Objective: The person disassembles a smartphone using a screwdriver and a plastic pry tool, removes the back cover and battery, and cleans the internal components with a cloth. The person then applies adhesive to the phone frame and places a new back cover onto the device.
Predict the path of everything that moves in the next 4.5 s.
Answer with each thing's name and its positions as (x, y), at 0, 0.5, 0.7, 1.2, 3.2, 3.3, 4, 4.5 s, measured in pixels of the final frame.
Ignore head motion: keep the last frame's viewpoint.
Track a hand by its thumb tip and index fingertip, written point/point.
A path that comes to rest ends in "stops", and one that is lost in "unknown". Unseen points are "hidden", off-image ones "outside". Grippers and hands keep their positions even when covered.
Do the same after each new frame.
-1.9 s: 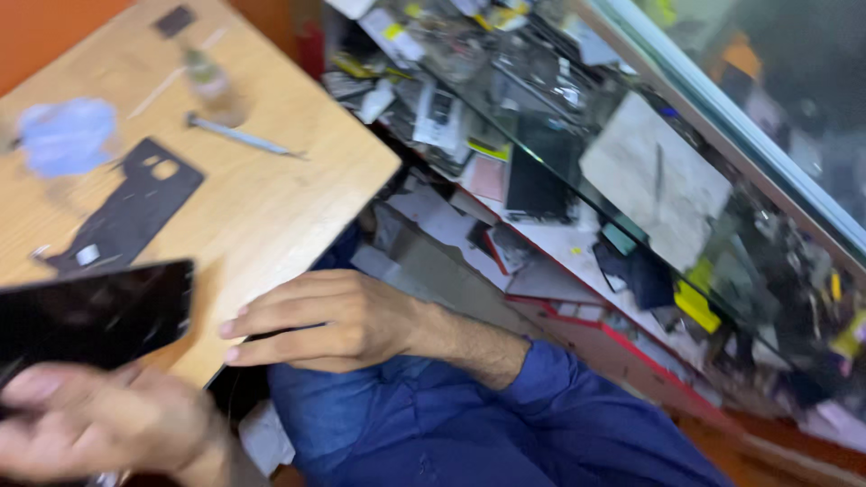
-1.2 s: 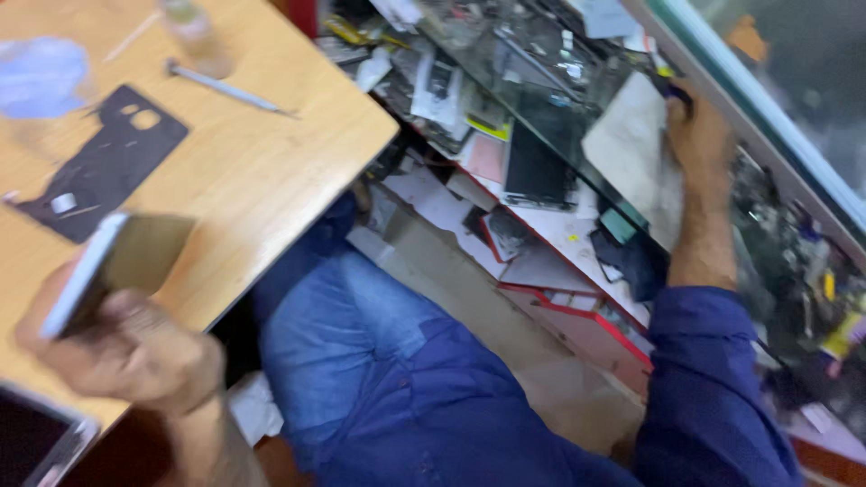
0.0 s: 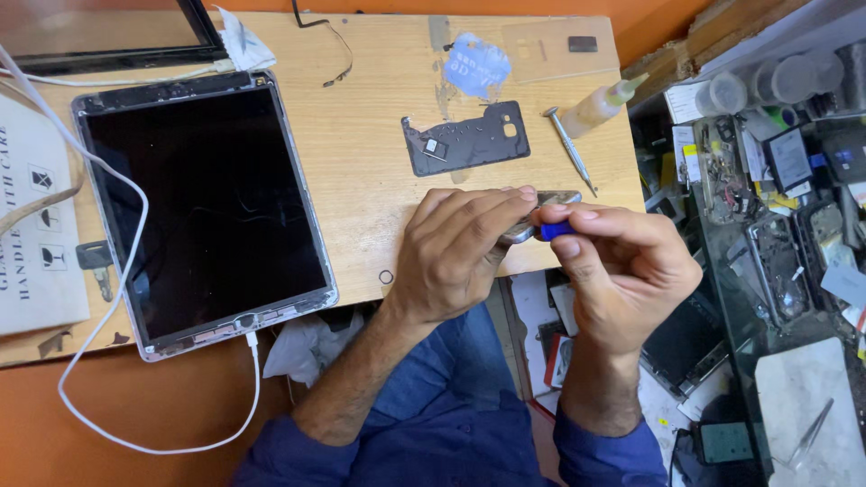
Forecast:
smartphone body with screen and battery: (539, 214) (541, 213) (544, 209) (541, 209) (505, 202) (510, 199) (543, 178) (532, 173)
small dark blue pry pick: (555, 231) (552, 227) (540, 236) (531, 233) hidden hidden hidden hidden
left hand: (515, 233)/(526, 194) (516, 232)/(528, 193) (508, 228)/(526, 190) (500, 227)/(526, 189) (498, 202)/(493, 174) (502, 195)/(495, 173) (476, 164)/(475, 161) (468, 172)/(454, 168)
right hand: (563, 227)/(587, 220) (560, 226)/(585, 222) (548, 236)/(575, 229) (539, 232)/(567, 231) unknown

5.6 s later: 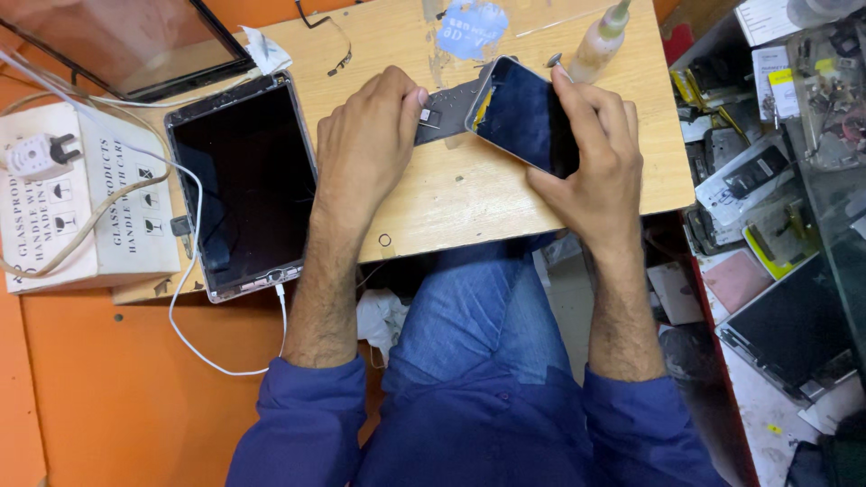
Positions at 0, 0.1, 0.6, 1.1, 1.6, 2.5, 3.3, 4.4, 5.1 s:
smartphone body with screen and battery: (525, 119) (533, 116) (602, 127) (522, 117) (522, 121) (516, 129) (524, 221) (524, 176) (535, 144)
silver phone mid-frame: hidden hidden (602, 124) (523, 112) (523, 117) (517, 125) (522, 211) (524, 175) (534, 127)
squeeze bottle with green nozzle: (598, 45) (598, 45) (598, 45) (598, 45) (598, 45) (598, 45) (598, 45) (678, 147) (697, 196)
left hand: (424, 93)/(404, 101) (427, 100)/(401, 111) (496, 191)/(482, 172) (494, 211)/(511, 178) (502, 201)/(514, 179) (532, 223)/(515, 182) (531, 257)/(523, 223) (524, 174)/(514, 168) (532, 128)/(515, 137)
right hand: (538, 162)/(560, 72) (537, 158)/(566, 75) (654, 151)/(557, 107) (586, 107)/(495, 89) (584, 116)/(501, 99) (583, 117)/(493, 114) (572, 197)/(502, 189) (630, 155)/(697, 96) (654, 195)/(702, 177)

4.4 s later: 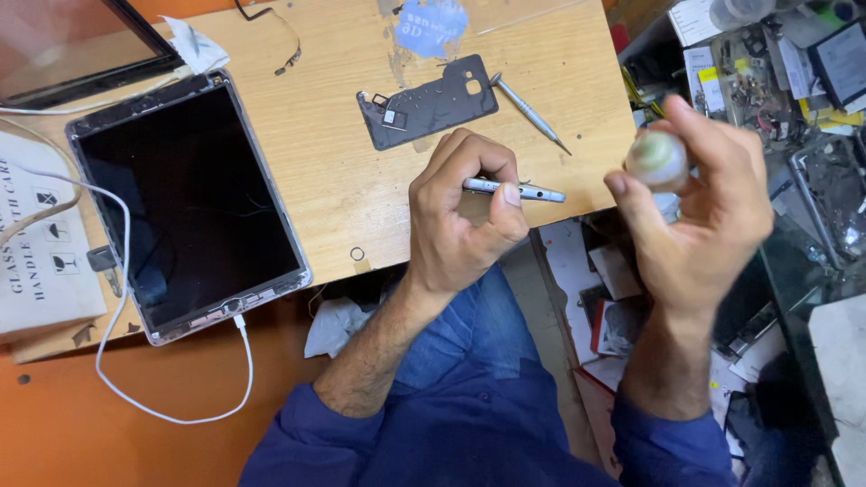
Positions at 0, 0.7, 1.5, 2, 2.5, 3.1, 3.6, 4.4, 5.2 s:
smartphone body with screen and battery: (514, 192) (522, 158) (494, 212) (492, 210) (486, 207) (484, 215) (499, 227) (509, 234) (531, 258)
silver phone mid-frame: (514, 191) (520, 140) (493, 199) (491, 198) (483, 196) (481, 203) (496, 217) (508, 229) (332, 179)
squeeze bottle with green nozzle: (658, 160) (677, 205) (639, 49) (534, 8) hidden hidden hidden hidden hidden
silver precision screwdriver: (529, 112) (529, 112) (529, 112) (529, 112) (529, 112) (371, 41) (418, 5) stops
left hand: (514, 190)/(503, 183) (520, 142)/(500, 150) (505, 240)/(482, 222) (502, 243)/(482, 225) (498, 242)/(479, 221) (499, 248)/(478, 226) (515, 272)/(496, 237) (511, 340)/(498, 290) (379, 243)/(358, 223)
right hand: (616, 168)/(680, 113) (640, 207)/(694, 195) (603, 76)/(657, 44) outside (573, 0)/outside (396, 40)/(394, 22) (571, 234)/(515, 209) (563, 238)/(537, 192) (584, 257)/(552, 209)

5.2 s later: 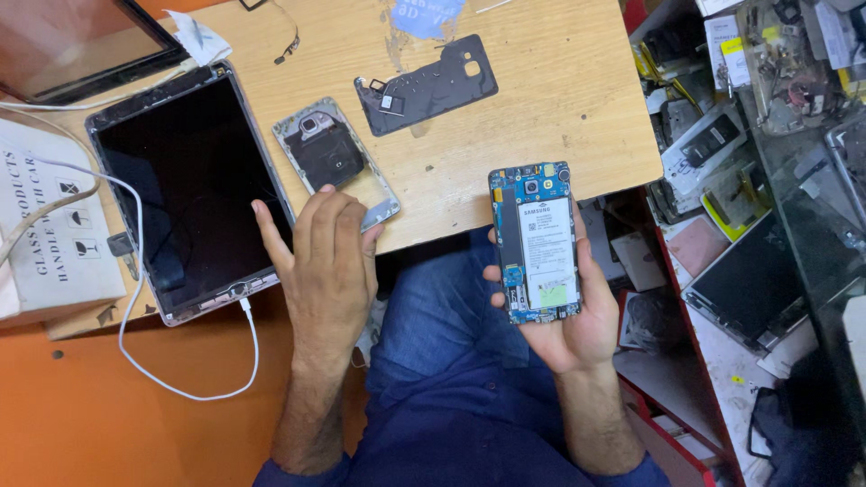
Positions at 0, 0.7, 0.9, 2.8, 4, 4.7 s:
smartphone body with screen and battery: (536, 243) (527, 220) (520, 195) (510, 176) (511, 194) (511, 194)
silver phone mid-frame: (334, 165) (351, 215) stops
light blue plastic pry card: (426, 14) (426, 14) (426, 14) hidden (520, 111) (651, 165)
left hand: (382, 229)/(360, 209) (502, 300)/(508, 261) (489, 265)/(502, 242) (493, 257)/(482, 205) (461, 116)/(446, 98) (398, 48)/(394, 39)
right hand: (591, 241)/(558, 192) (562, 229)/(553, 212) (563, 202)/(563, 212) outside (571, 54)/(487, 109) (613, 171)/(626, 155)

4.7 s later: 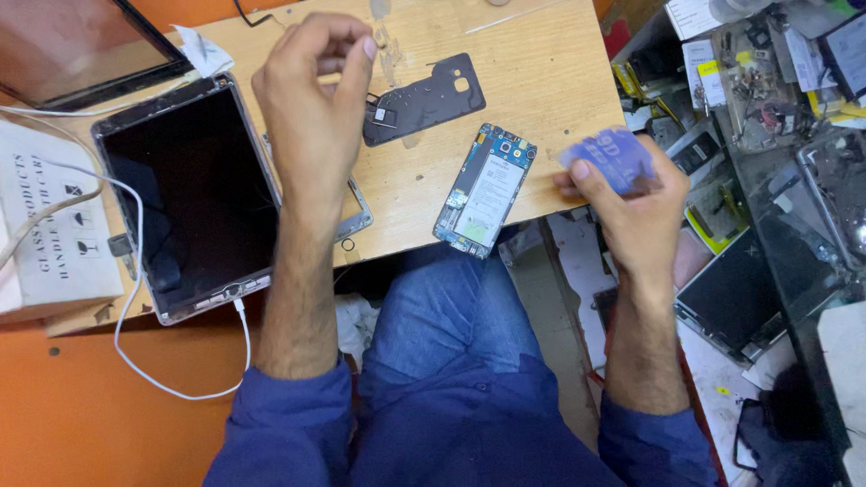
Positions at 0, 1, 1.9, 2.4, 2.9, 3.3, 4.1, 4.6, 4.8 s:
smartphone body with screen and battery: (486, 189) (488, 191) (495, 203) stops
light blue plastic pry card: (612, 160) (539, 168) (526, 168) (529, 162) (534, 167) (531, 165) (529, 166) (541, 170) (542, 171)
left hand: (368, 38)/(364, 28) (480, 239)/(462, 196) (483, 246)/(465, 209) (481, 247)/(465, 211) (482, 245)/(464, 211) (483, 251)/(465, 215) (483, 247)/(467, 211) (486, 255)/(465, 213) (485, 254)/(467, 211)
right hand: (576, 165)/(589, 150) (518, 164)/(517, 147) (503, 180)/(505, 158) (500, 174)/(510, 160) (509, 176)/(514, 161) (506, 175)/(509, 157) (502, 174)/(507, 160) (512, 174)/(521, 167) (514, 176)/(520, 167)

